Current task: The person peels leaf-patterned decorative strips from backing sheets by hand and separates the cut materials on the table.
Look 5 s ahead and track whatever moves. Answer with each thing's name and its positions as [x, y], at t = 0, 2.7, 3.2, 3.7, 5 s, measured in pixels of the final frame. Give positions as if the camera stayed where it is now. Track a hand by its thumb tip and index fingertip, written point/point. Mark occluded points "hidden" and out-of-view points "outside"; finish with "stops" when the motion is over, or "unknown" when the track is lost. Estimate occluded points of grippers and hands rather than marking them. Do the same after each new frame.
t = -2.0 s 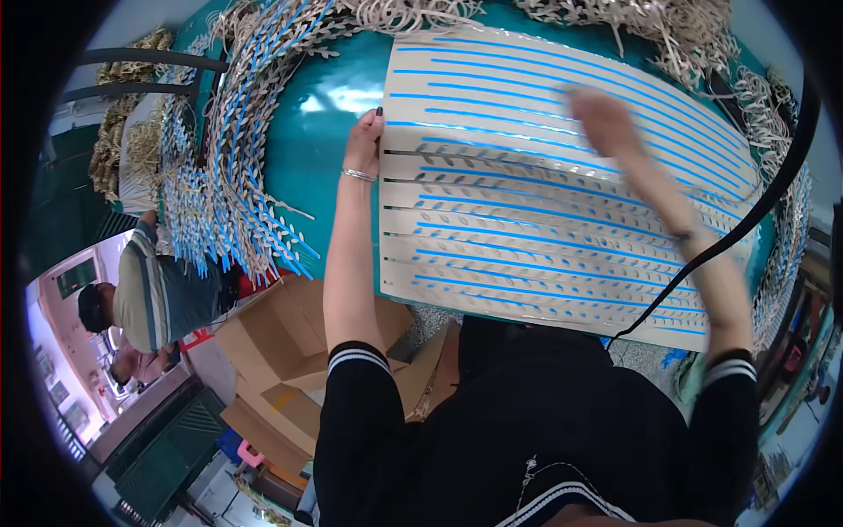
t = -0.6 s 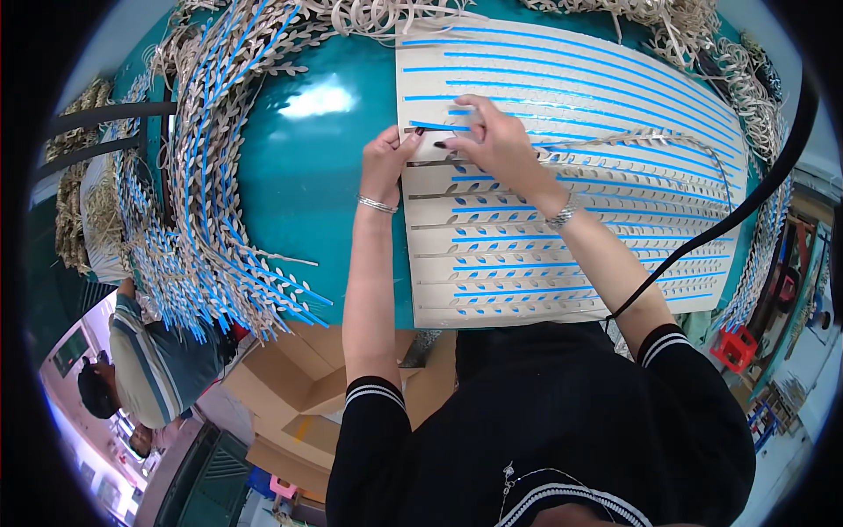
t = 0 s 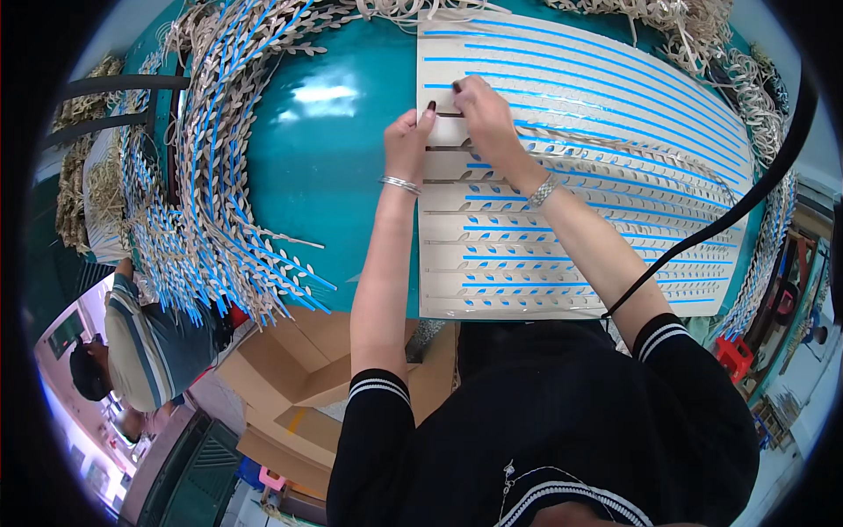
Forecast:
beige die-cut sheet with blue stripes: [595, 171] [647, 196] [639, 184] [624, 183] [605, 177]
bunch of leaf-patterned strips: [645, 148] hidden hidden [739, 194] [595, 155]
left hand: [438, 113]/[441, 113] [706, 162]/[716, 147] [708, 168]/[718, 145] [462, 97]/[437, 83] [416, 76]/[429, 76]

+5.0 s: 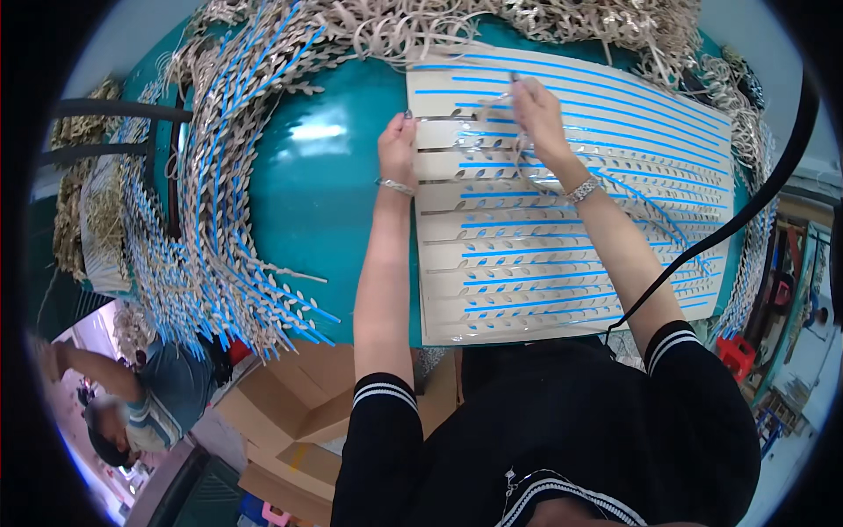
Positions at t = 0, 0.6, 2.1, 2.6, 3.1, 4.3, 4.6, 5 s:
beige die-cut sheet with blue stripes: [590, 198] [589, 196] [689, 218] [691, 219] [663, 228] [595, 187] stops
bunch of leaf-patterned strips: [580, 178] [586, 179] hidden hidden [778, 223] [607, 128] [617, 135] [614, 133]
left hand: [409, 113]/[421, 113] [428, 122]/[432, 120] [675, 171]/[681, 150] [673, 169]/[677, 147] [457, 125]/[444, 110] [408, 94]/[414, 94] [411, 91]/[426, 88] [416, 88]/[432, 94]
right hand: [520, 84]/[515, 92] [437, 113]/[444, 103] unknown

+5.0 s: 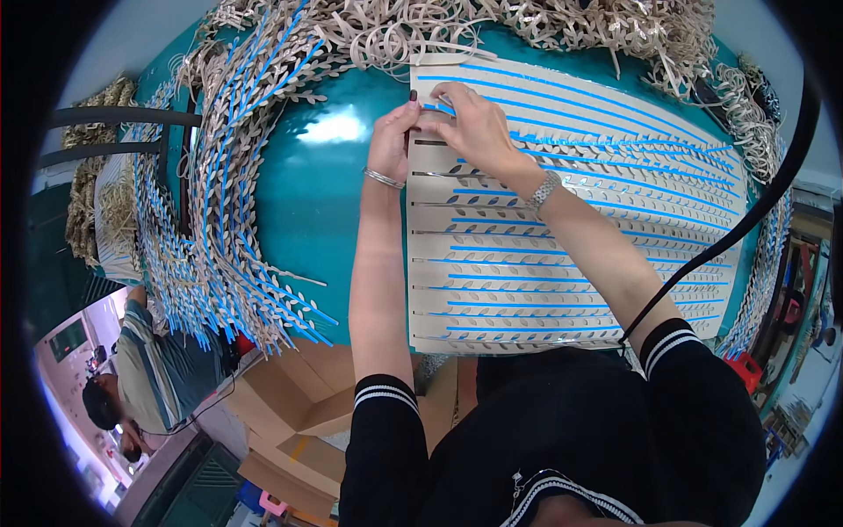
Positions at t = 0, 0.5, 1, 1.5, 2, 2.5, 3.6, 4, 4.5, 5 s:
beige die-cut sheet with blue stripes: [590, 208] [586, 204] [598, 216] [607, 230] [662, 231] [675, 227] [707, 176] [696, 178] hidden hidden
bunch of leaf-patterned strips: [613, 148] [604, 147] [623, 147] [658, 187] [667, 208] [649, 201] [699, 229] [718, 233] [703, 208] [678, 193]
left hand: [411, 101]/[428, 107] [427, 97]/[435, 104] [427, 105]/[416, 115] [398, 105]/[383, 114] [589, 148]/[589, 130] [491, 141]/[485, 147] [660, 131]/[667, 122] [742, 183]/[744, 178] [730, 159]/[730, 164] [676, 86]/[678, 92]
right hand: [431, 116]/[443, 102] [454, 88]/[452, 96] [669, 141]/[665, 137] [744, 205]/[742, 198] [751, 172]/[746, 179] [737, 177]/[736, 177] [767, 186]/[761, 182] [773, 191]/[764, 180] [745, 168]/[743, 164] [755, 170]/[752, 169]

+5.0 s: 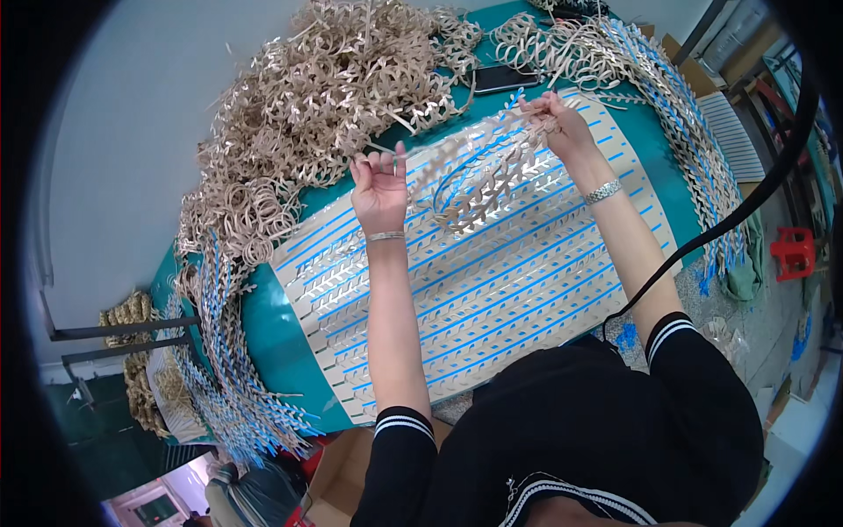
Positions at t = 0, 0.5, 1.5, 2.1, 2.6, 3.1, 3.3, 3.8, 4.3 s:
bunch of leaf-patterned strips: [481, 198] [499, 196] [574, 142] [712, 97] [628, 116] [443, 185] [385, 238] [411, 217] [384, 232]
beige die-cut sheet with blue stripes: [474, 257] [474, 257] [474, 271] [477, 255] [462, 266] [441, 280] stops
left hand: [356, 159]/[358, 162] [233, 306]/[240, 308] [401, 230]/[385, 210] [395, 231]/[381, 212] [395, 232]/[378, 216] [347, 246]/[335, 234] [360, 273]/[356, 264] [282, 319]/[276, 314] [285, 292]/[286, 291]
right hand: [545, 95]/[539, 98] [582, 111]/[586, 108] [659, 67]/[652, 63] [726, 81]/[725, 80] [718, 20]/[722, 25] [404, 53]/[419, 51] [331, 227]/[340, 220] [352, 262]/[350, 254] [338, 283]/[347, 280]

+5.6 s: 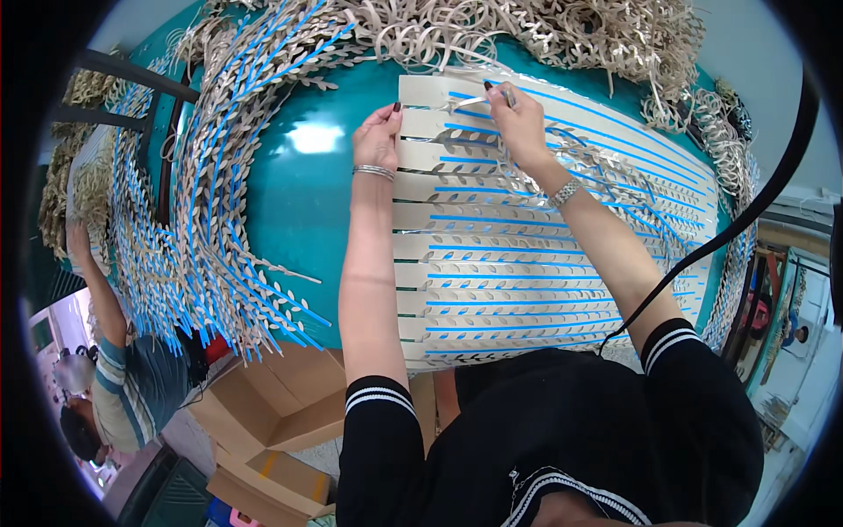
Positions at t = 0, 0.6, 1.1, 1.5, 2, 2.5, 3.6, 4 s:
bunch of leaf-patterned strips: [606, 171] [578, 155] [571, 147] [566, 161] [567, 178] [566, 178] [618, 164] [648, 194]
beige die-cut sheet with blue stripes: [556, 231] [552, 225] [548, 225] [544, 230] [538, 232] hidden hidden [538, 231]
left hand: [396, 110]/[398, 104] [427, 95]/[425, 99] [422, 98]/[423, 102] [404, 104]/[401, 111] [470, 119]/[455, 88] unknown
right hand: [491, 91]/[490, 99] [453, 113]/[460, 100] [434, 118]/[435, 119] [537, 102]/[535, 112] [555, 103]/[551, 120] [552, 108]/[554, 121] [679, 127]/[682, 135] [757, 207]/[757, 208]

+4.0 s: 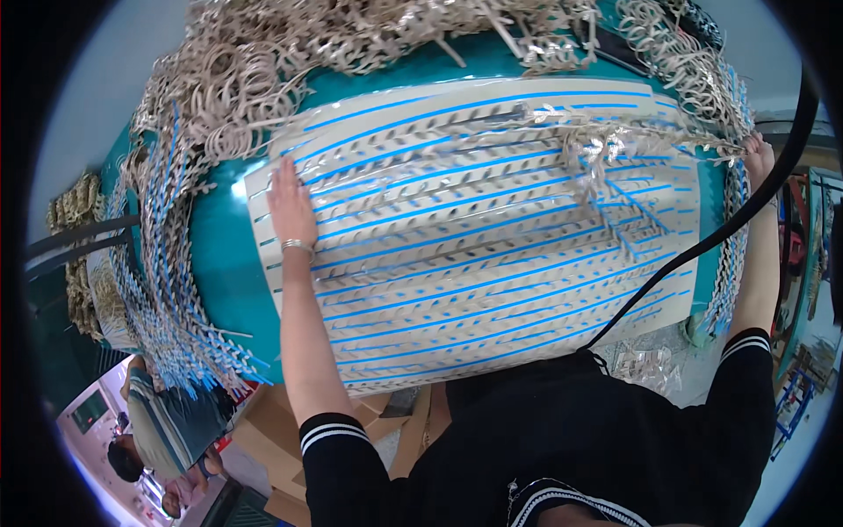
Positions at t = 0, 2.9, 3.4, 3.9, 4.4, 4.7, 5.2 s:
bunch of leaf-patterned strips: [606, 148] hidden [694, 367] [584, 377] [380, 277] [124, 255] [153, 304]
beige die-cut sheet with blue stripes: [461, 235] [482, 209] stops
left hand: [300, 187]/[290, 160] [712, 183]/[699, 198] [664, 259]/[700, 270] [378, 208]/[511, 168] [181, 93]/[203, 90] unknown

